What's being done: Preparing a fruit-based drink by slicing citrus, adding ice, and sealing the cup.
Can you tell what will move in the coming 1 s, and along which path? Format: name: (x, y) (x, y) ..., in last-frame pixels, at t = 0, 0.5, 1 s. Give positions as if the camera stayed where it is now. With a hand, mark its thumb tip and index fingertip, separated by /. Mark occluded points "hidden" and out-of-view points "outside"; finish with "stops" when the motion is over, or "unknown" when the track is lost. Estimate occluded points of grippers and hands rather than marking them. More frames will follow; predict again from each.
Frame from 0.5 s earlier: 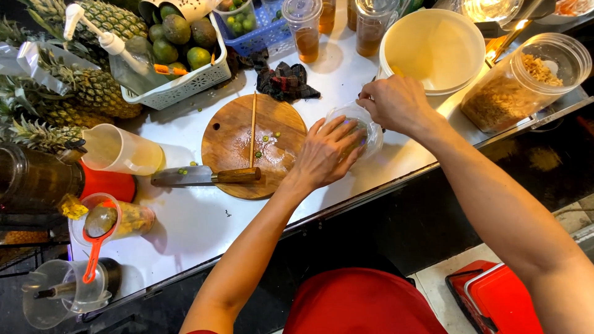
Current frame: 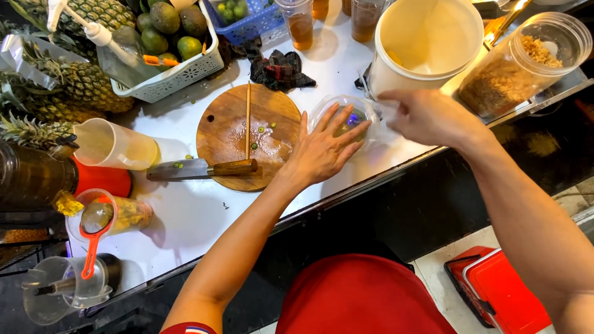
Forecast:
clear plastic carrier bag: (364, 127) (350, 134) (354, 117)
left hand: (357, 149)/(368, 124) (316, 124)/(291, 112) (333, 81)/(333, 93)
right hand: (392, 131)/(379, 92) (387, 92)/(388, 54) (390, 83)/(406, 32)

